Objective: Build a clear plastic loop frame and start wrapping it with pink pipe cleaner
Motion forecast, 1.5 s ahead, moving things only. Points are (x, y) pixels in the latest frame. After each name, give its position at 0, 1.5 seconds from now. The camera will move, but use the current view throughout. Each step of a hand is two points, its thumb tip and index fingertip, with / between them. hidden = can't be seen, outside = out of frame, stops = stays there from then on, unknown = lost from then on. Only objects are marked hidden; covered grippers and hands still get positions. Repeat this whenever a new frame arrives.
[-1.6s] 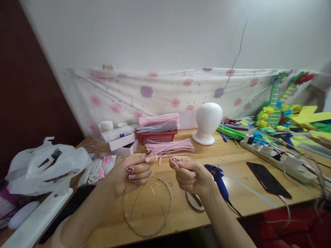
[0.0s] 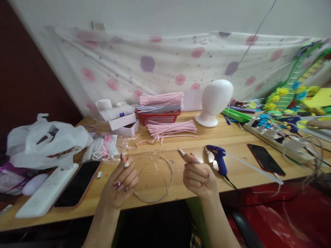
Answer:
thin clear plastic strip: (153, 152) (161, 226)
left hand: (126, 158)/(120, 167) (161, 225)/(157, 246)
right hand: (191, 158)/(196, 163) (165, 228)/outside

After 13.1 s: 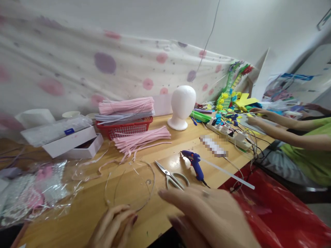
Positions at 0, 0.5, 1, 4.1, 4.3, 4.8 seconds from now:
thin clear plastic strip: hidden (132, 221) (142, 196) (150, 199) (138, 221) (135, 215)
right hand: (157, 217)/(147, 207) (141, 223)/(136, 231) (161, 182)/(161, 191) (174, 190)/(182, 202) (151, 211)/(156, 236) (138, 214)/(145, 233)

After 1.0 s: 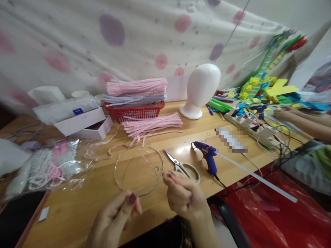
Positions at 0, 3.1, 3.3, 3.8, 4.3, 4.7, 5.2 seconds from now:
thin clear plastic strip: (151, 186) (160, 192) (147, 213) (143, 206) (138, 201) (141, 197) (142, 195)
left hand: (133, 190)/(139, 209) (44, 217)/(46, 212) (109, 243)/(126, 229) (139, 213)/(139, 233) (122, 206)/(118, 225) (124, 199)/(122, 215) (120, 203)/(126, 210)
right hand: (173, 176)/(172, 185) (188, 188)/(197, 202) (162, 207)/(165, 231) (147, 207)/(153, 225) (158, 196)/(161, 212) (161, 194)/(162, 208) (170, 198)/(170, 205)

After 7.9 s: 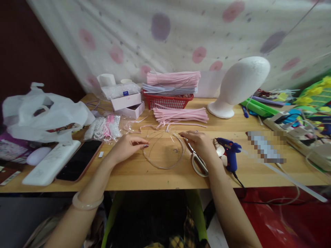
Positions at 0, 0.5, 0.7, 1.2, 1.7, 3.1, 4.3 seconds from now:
thin clear plastic strip: (163, 132) (164, 131) (169, 126) (232, 122) (237, 136) (166, 128) (168, 130)
left hand: (146, 145)/(149, 144) (146, 144)/(149, 143) (151, 136)/(154, 133) (148, 128)/(150, 125) (150, 139)/(155, 142) (147, 139)/(152, 142) (149, 138)/(154, 139)
right hand: (188, 138)/(178, 135) (188, 136)/(178, 134) (194, 133)/(188, 130) (226, 134)/(223, 135) (231, 148)/(229, 148) (186, 140)/(182, 142) (189, 140)/(181, 136)

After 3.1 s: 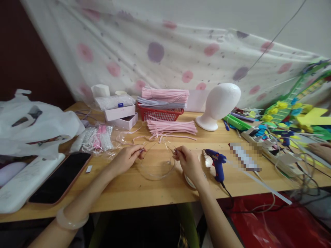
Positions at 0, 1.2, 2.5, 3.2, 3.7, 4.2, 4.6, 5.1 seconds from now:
thin dark wire: hidden hidden hidden (164, 102) (176, 77) (176, 79) (171, 89) (160, 86)
left hand: (141, 151)/(145, 154) (142, 151)/(147, 152) (146, 152)/(146, 156) (126, 117)/(129, 121) (112, 123)/(113, 121) (150, 98)/(146, 89) (153, 87)/(153, 93) (149, 77)/(150, 79)

